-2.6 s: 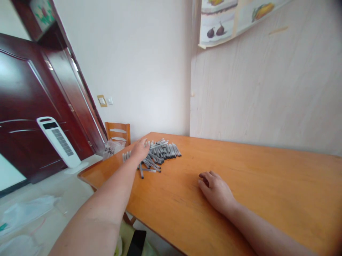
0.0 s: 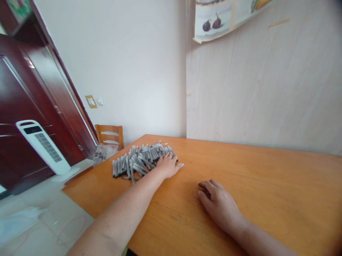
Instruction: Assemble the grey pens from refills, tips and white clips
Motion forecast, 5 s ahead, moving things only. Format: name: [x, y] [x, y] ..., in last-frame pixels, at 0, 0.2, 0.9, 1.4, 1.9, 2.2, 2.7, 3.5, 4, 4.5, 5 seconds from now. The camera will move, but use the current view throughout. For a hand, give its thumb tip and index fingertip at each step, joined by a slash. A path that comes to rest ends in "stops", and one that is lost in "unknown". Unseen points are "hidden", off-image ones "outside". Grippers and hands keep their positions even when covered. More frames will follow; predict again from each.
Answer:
bunch of grey pens: [169, 155] [171, 157] [179, 170] [178, 167] [178, 166] [181, 165] [182, 166] [160, 152] [148, 151] [147, 153] [147, 155]
left hand: [183, 165]/[178, 158] [185, 168]/[180, 160] [189, 181]/[182, 174] [186, 177]/[177, 167] [179, 177]/[175, 166] [179, 179]/[176, 172] [178, 177]/[176, 171] [157, 162]/[155, 156] [143, 160]/[140, 154] [146, 161]/[142, 151] [150, 163]/[143, 153]

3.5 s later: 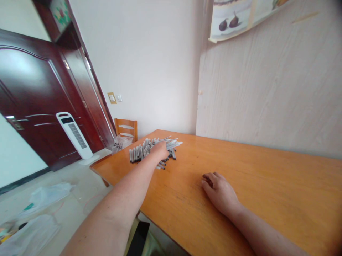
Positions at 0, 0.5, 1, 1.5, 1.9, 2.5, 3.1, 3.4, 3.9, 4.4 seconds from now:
bunch of grey pens: [170, 145] [158, 144] [158, 146] [157, 147] hidden hidden hidden hidden hidden hidden
left hand: [166, 153]/[165, 148] [154, 150]/[152, 145] [157, 152]/[153, 143] [160, 154]/[155, 144] [161, 153]/[154, 145] [161, 155]/[155, 146] [162, 156]/[158, 148] [162, 156]/[158, 151] [158, 162]/[155, 157] [152, 187]/[150, 180]

